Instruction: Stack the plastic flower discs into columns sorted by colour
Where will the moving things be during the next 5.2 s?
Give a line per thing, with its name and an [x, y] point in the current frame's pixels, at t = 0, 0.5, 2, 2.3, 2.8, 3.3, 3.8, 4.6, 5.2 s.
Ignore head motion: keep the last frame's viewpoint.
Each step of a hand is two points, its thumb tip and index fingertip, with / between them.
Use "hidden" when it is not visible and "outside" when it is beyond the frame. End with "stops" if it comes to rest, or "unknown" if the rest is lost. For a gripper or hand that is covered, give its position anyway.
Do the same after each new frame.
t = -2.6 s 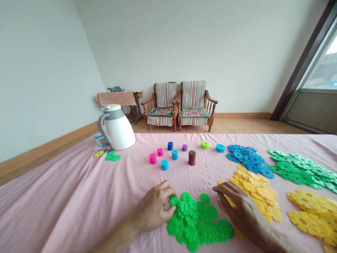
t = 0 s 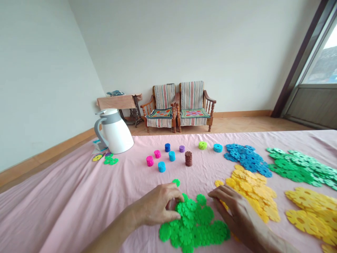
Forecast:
green flower disc: hidden hidden [182, 194] [182, 194] [180, 194] [177, 189] [176, 182] hidden hidden
green flower disc: hidden hidden hidden hidden hidden [184, 196] [184, 196] [177, 183] [175, 181]
left hand: [178, 221]/[184, 209] [175, 202]/[177, 195] [174, 186]/[179, 183] [177, 199]/[187, 194] [177, 201]/[184, 196] [175, 195]/[181, 190] [177, 187]/[181, 181] [175, 190]/[181, 185] [179, 187]/[181, 181]

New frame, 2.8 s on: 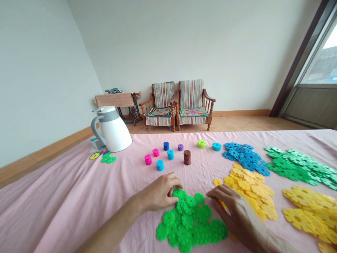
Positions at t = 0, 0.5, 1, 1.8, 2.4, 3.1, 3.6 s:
green flower disc: [178, 193] [175, 188] [174, 181] hidden hidden hidden hidden
green flower disc: hidden [182, 195] [182, 195] [175, 181] [174, 180] [174, 180] hidden
green flower disc: hidden hidden [190, 201] [190, 201] [190, 201] [189, 202] [174, 180]
left hand: [175, 200]/[183, 195] [173, 194]/[179, 189] [175, 186]/[180, 180] [173, 189]/[179, 184] [177, 186]/[179, 179] [191, 208]/[192, 200] [175, 183]/[176, 179]

